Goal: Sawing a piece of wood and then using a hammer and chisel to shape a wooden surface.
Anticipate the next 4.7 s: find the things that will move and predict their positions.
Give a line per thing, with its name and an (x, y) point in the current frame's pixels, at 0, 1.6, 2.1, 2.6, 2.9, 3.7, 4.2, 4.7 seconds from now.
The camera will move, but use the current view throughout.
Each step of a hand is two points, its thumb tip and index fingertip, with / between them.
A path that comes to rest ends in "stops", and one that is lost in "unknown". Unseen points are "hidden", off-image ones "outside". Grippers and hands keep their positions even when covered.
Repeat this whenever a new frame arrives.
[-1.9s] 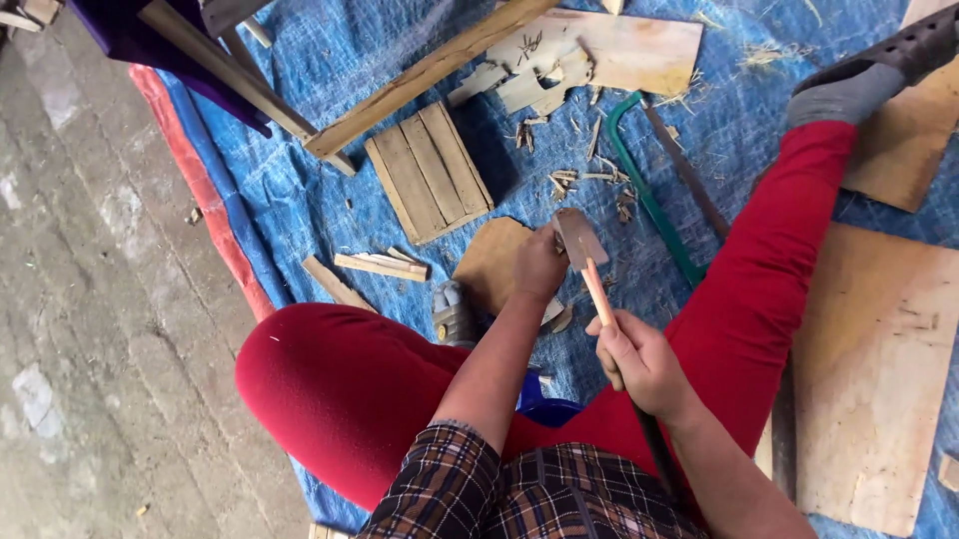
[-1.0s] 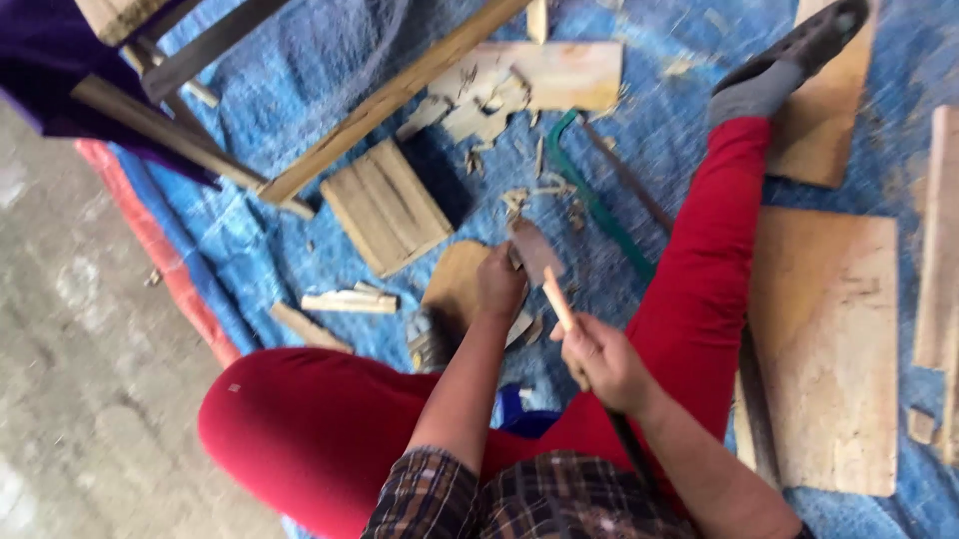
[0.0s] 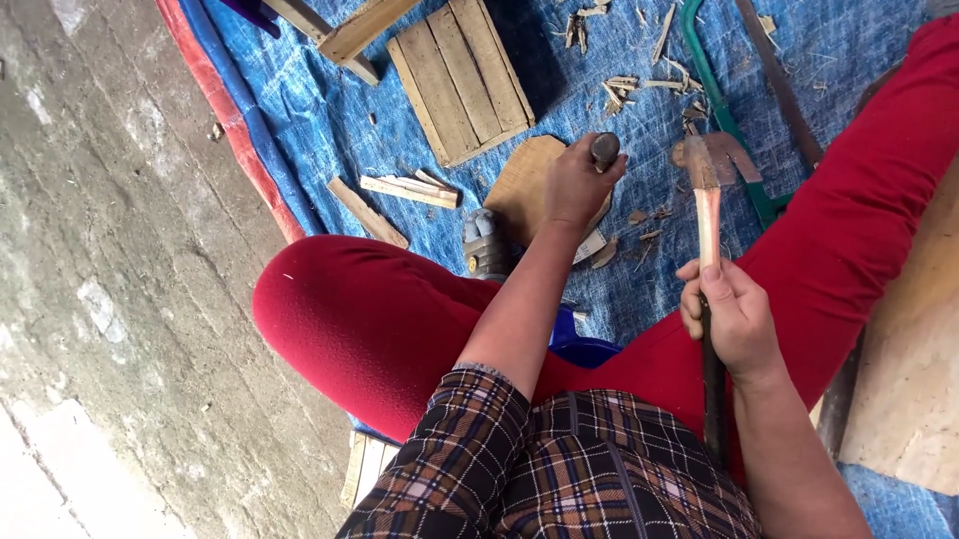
claw hammer with black grip: (710, 289) (700, 233) (700, 250) (699, 268) (699, 279) (733, 275) (725, 279) (718, 272)
chisel with dark handle: (602, 157) (626, 161) (630, 164) (637, 155) (633, 172) (607, 139) (614, 147) (618, 158)
left hand: (625, 159)/(605, 144) (639, 174)/(624, 166) (642, 175)/(630, 171) (645, 171)/(636, 162) (642, 178)/(640, 165) (632, 143)/(613, 128) (630, 153)/(616, 137) (633, 162)/(622, 149)
right hand: (714, 265)/(680, 276) (696, 237)/(674, 244) unknown

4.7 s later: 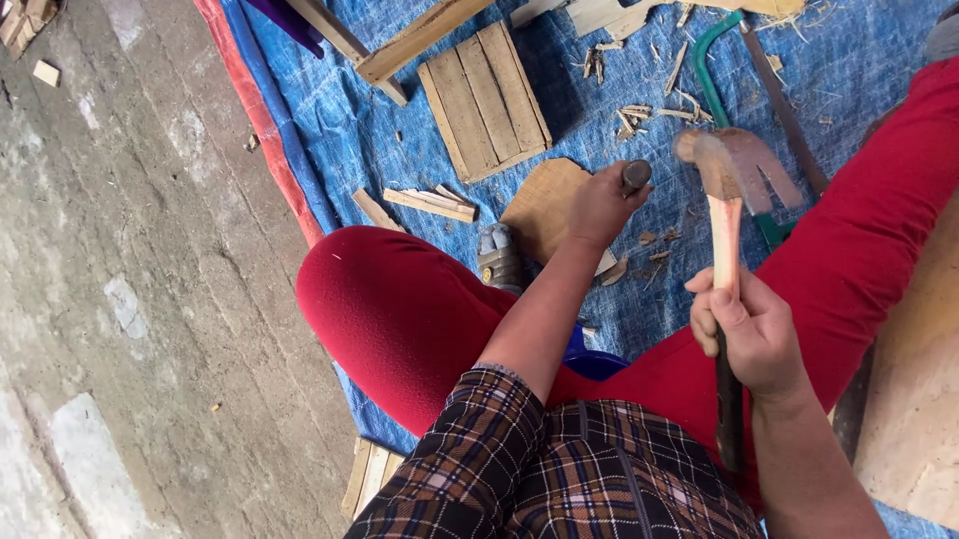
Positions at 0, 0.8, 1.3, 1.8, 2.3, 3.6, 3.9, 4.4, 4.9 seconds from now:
claw hammer with black grip: (727, 296) (689, 309) (698, 300) (712, 300) (710, 286) (725, 294) (724, 293) (720, 292) (716, 281)
chisel with dark handle: (631, 183) (631, 190) (628, 177) (623, 170) (624, 167) (615, 161) (619, 164) (622, 165) (623, 156)
left hand: (646, 188)/(636, 175) (651, 191)/(634, 179) (646, 182)/(629, 171) (639, 171)/(624, 164) (639, 174)/(625, 162) (642, 164)/(611, 162) (641, 167)/(615, 165) (643, 174)/(616, 165) (644, 164)/(619, 154)
right hand: (717, 292)/(692, 287) (690, 276)/(666, 288) (706, 275)/(678, 284) (715, 279)/(689, 286) (716, 272)/(691, 276) (727, 266)/(702, 280) (717, 262)/(695, 278) (715, 258)/(693, 277) (702, 254)/(686, 268)

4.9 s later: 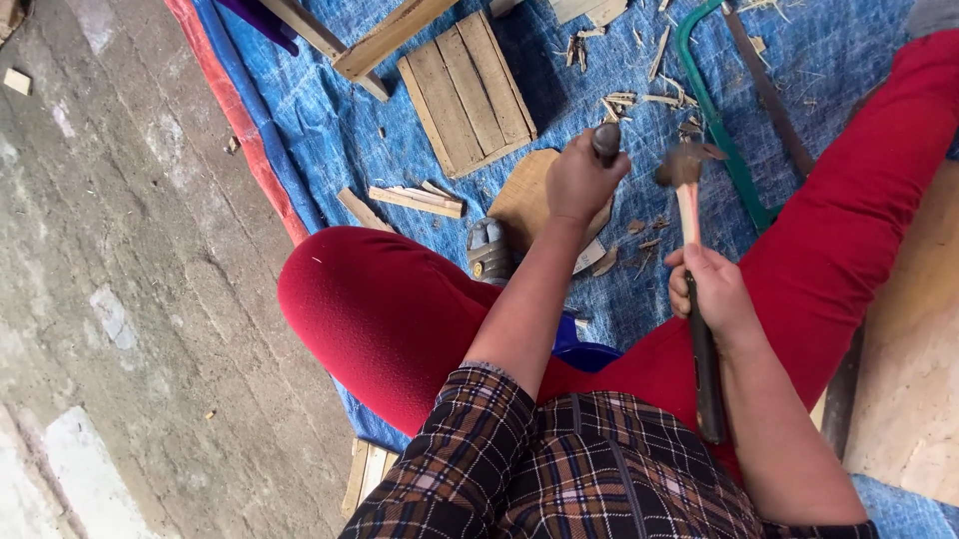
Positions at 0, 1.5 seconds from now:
claw hammer with black grip: (694, 281) (602, 174)
chisel with dark handle: (605, 150) (428, 113)
rounded thin wooden board: (533, 199) (588, 179)
left hand: (626, 156)/(601, 148) (454, 115)/(430, 77)
right hand: (688, 245)/(673, 260) (617, 186)/(616, 173)

